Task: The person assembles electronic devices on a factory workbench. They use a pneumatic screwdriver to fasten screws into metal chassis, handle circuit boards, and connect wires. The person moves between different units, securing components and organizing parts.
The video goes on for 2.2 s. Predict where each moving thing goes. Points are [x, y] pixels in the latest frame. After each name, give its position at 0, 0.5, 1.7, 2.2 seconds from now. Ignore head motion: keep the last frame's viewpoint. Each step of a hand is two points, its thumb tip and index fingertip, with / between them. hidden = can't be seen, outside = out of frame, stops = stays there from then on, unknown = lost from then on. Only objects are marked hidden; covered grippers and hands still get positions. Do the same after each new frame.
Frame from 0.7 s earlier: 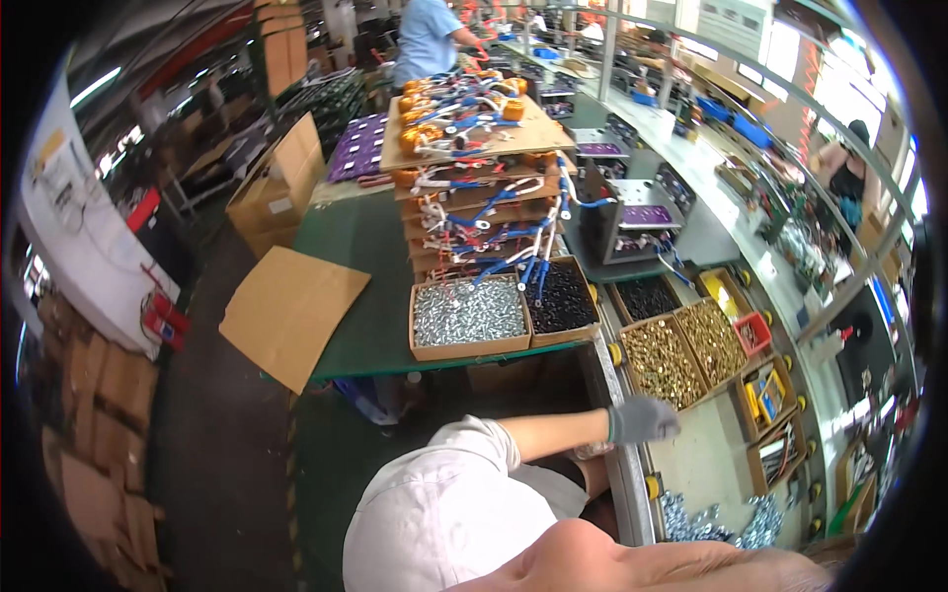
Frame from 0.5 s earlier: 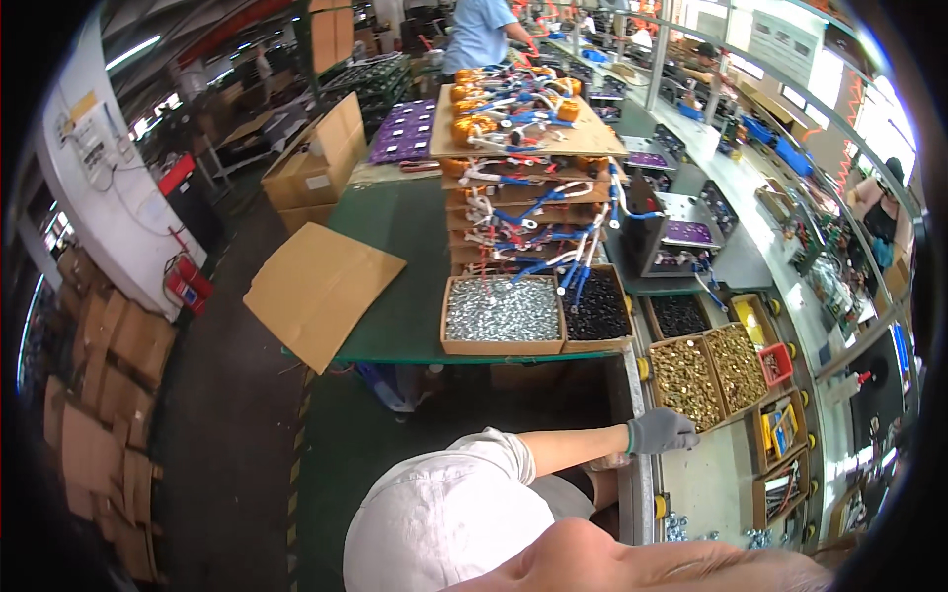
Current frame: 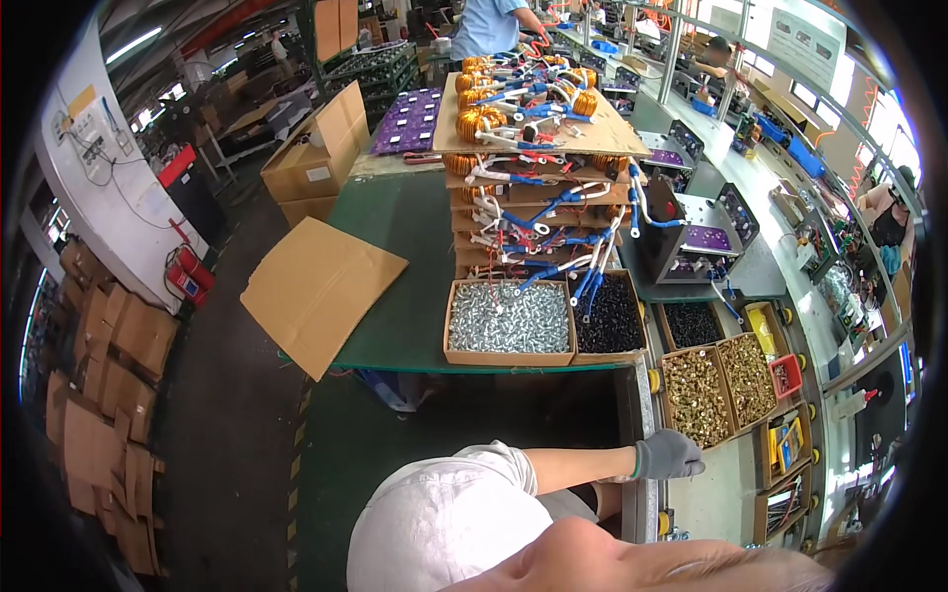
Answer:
right hand: [710, 575]/[722, 570] [718, 571]/[724, 568] outside [740, 521]/[742, 522]

